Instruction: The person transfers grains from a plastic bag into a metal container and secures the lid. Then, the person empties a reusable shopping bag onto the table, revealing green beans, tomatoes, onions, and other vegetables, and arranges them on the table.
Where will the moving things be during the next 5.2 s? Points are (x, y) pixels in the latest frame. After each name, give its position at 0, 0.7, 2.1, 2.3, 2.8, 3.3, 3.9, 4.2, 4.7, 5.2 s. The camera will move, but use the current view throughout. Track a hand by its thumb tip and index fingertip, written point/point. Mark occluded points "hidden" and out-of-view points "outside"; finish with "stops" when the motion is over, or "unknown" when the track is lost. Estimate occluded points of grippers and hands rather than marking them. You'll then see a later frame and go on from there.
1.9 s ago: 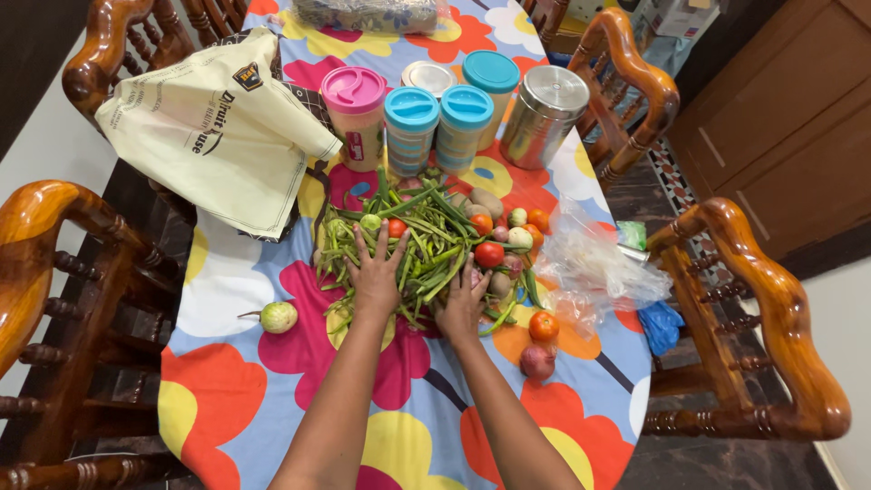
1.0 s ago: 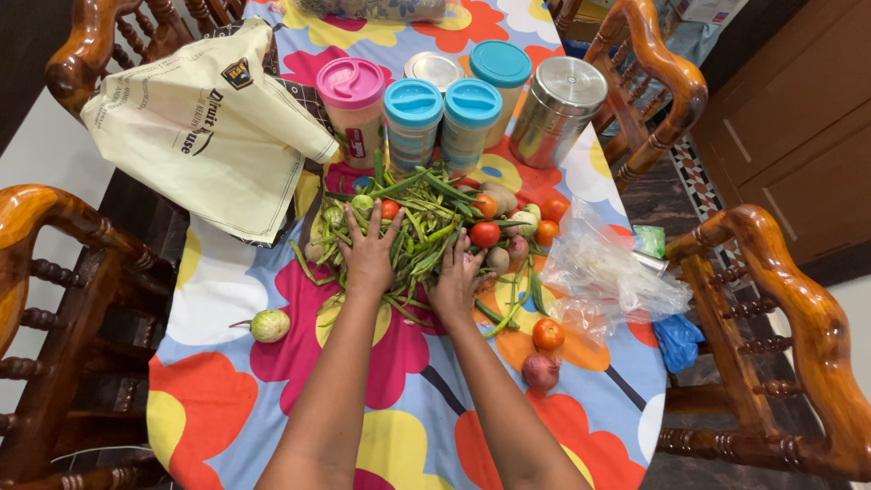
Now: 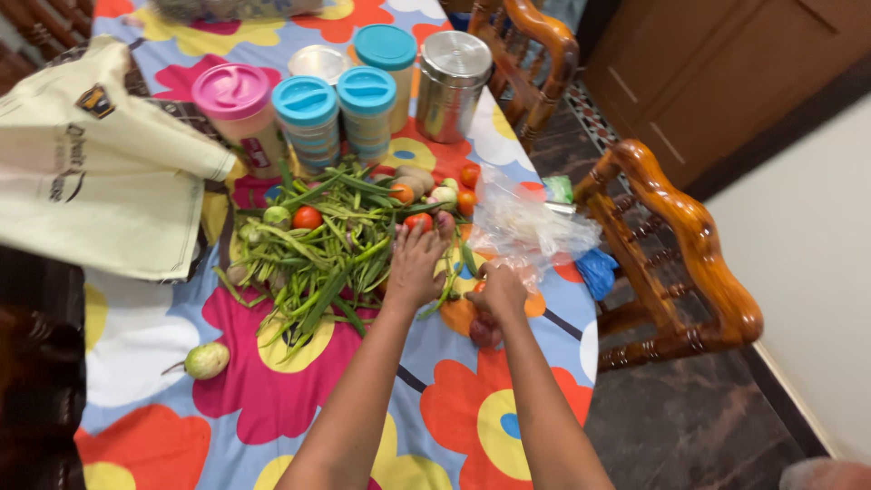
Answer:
orange tomato: (480, 289) hidden (551, 323) stops
red tomato: (419, 223) (419, 223) (424, 225) (422, 226) (491, 277) (514, 298) (523, 308) stops
orange-red tomato: (401, 195) (401, 195) (401, 195) (401, 195) (401, 195) (401, 195) (401, 195) (404, 192) (409, 200) (447, 217)
left hand: (444, 273)/(447, 242) (467, 317)/(476, 289) (408, 257)/(408, 218) (410, 258)/(408, 217) (412, 256)/(411, 217) (460, 282)/(468, 255) (393, 237)/(382, 201) stops
right hand: (469, 297)/(482, 277) (537, 322)/(549, 295) (420, 241)/(433, 209) (415, 241)/(427, 211) (479, 286)/(497, 261) (506, 306)/(517, 280) (419, 223)/(420, 213) (412, 202)/(414, 180) (405, 207)/(414, 185) (435, 227)/(454, 202)

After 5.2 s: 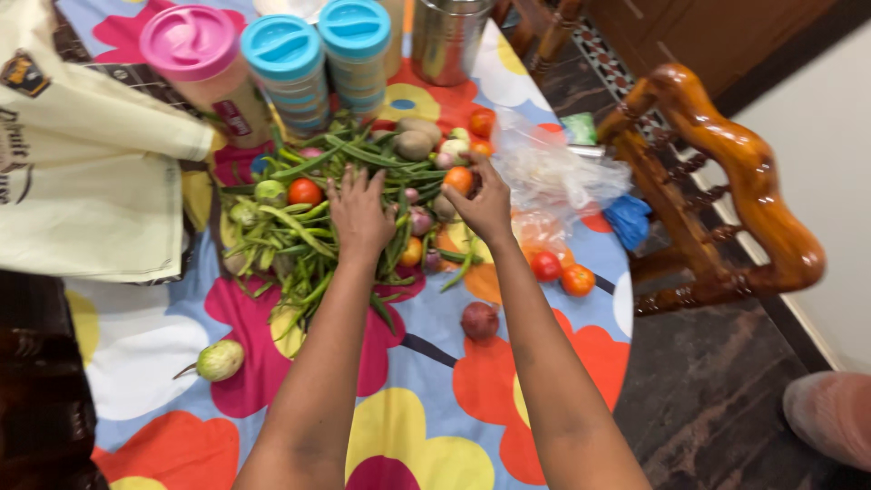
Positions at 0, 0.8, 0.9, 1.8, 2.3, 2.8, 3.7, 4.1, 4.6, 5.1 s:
orange-red tomato: (459, 180) (579, 242) (573, 244) (566, 258) stops
yellowish-red tomato: (410, 252) (410, 252) (410, 252) (407, 262) (407, 261) (500, 253) (535, 285) (549, 298) stops
left hand: (396, 206)/(380, 169) (534, 262)/(548, 233) (533, 261)/(549, 233) (389, 264)/(398, 258) (386, 264)/(397, 257) (480, 259)/(490, 236) (515, 279)/(521, 250) (362, 224)/(365, 206) (292, 216)/(276, 185) (296, 225)/(276, 187)
right hand: (445, 192)/(463, 160) (568, 243)/(585, 232) (569, 243)/(581, 232) (408, 274)/(418, 250) (401, 277)/(420, 247) (489, 264)/(507, 237) (526, 276)/(538, 260) (402, 250)/(403, 239) (305, 201)/(296, 183) (315, 225)/(295, 184)

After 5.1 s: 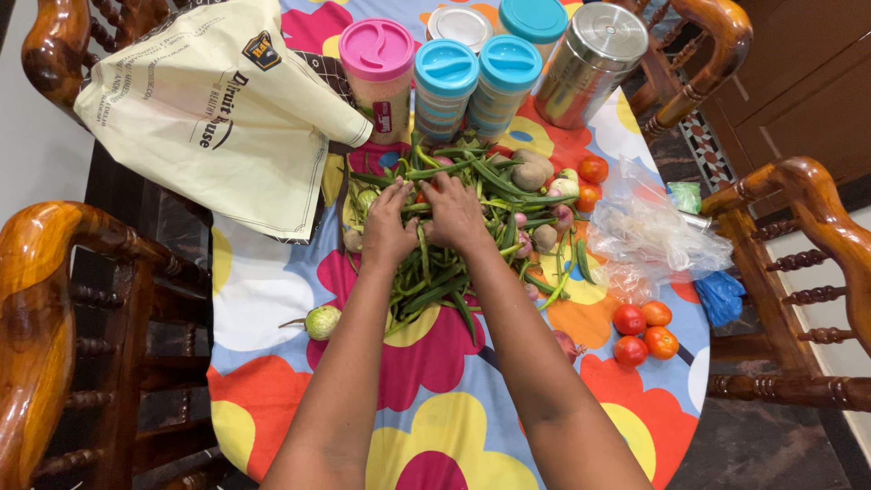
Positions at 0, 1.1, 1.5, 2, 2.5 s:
red tomato: (422, 197) (562, 251) (672, 352) (662, 366) (651, 377)
left hand: (416, 221)/(410, 183) (543, 262)/(556, 234) (634, 347)/(653, 321) (616, 357)/(640, 329) (526, 270)/(538, 241)
right hand: (431, 224)/(424, 184) (551, 265)/(575, 235) (651, 359)/(683, 340) (640, 369)/(673, 355) (562, 289)/(570, 280)

